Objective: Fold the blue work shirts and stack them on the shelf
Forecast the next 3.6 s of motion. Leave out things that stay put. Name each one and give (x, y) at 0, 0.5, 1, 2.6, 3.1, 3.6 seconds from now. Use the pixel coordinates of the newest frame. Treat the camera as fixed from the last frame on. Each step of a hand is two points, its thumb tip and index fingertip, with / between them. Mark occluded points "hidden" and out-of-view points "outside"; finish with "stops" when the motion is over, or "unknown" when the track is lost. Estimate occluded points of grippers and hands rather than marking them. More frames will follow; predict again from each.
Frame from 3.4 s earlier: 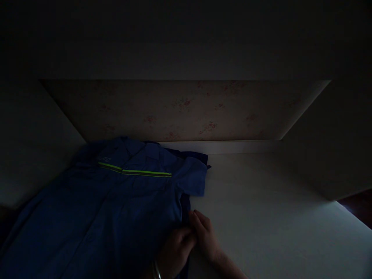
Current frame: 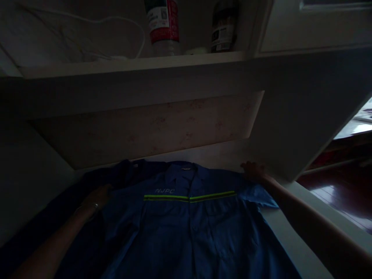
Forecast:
lighter blue work shirt with thin green stripe: (192, 229) (191, 220) (187, 213) (187, 243) (188, 250) (188, 244)
right hand: (241, 170)/(239, 167) (201, 169)/(203, 169) (199, 159)/(200, 155) (253, 202)/(243, 190) (250, 191)/(245, 180) (239, 199)/(235, 188)

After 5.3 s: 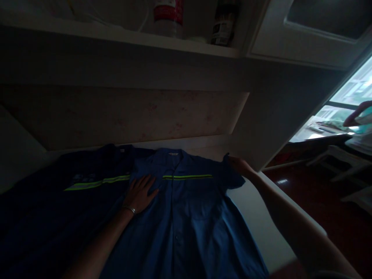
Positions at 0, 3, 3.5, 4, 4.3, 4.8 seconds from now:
lighter blue work shirt with thin green stripe: (177, 217) hidden hidden (189, 198) (186, 199) (202, 185)

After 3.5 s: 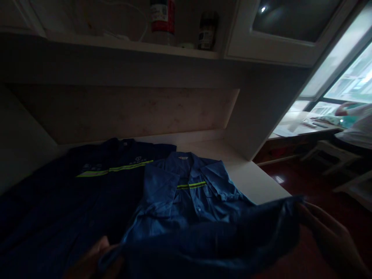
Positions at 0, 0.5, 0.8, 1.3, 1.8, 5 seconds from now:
lighter blue work shirt with thin green stripe: hidden (183, 178) (182, 182) (197, 173) (201, 168) (225, 153)
navy work shirt with green stripe and chest logos: (84, 205) (84, 205) (84, 205) (84, 205) (84, 205) (161, 201)

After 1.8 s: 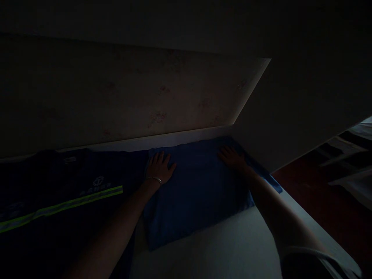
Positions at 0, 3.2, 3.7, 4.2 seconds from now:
lighter blue work shirt with thin green stripe: (198, 190) (246, 190) stops
navy work shirt with green stripe and chest logos: (58, 229) (127, 277) (130, 271) outside
left hand: (176, 164)/(169, 155) outside outside outside

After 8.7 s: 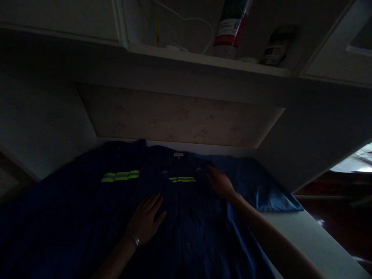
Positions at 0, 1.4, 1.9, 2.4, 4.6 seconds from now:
navy work shirt with green stripe and chest logos: (186, 223) (183, 252) (189, 240) (196, 222) (231, 185)
right hand: (207, 174)/(206, 166) outside unknown

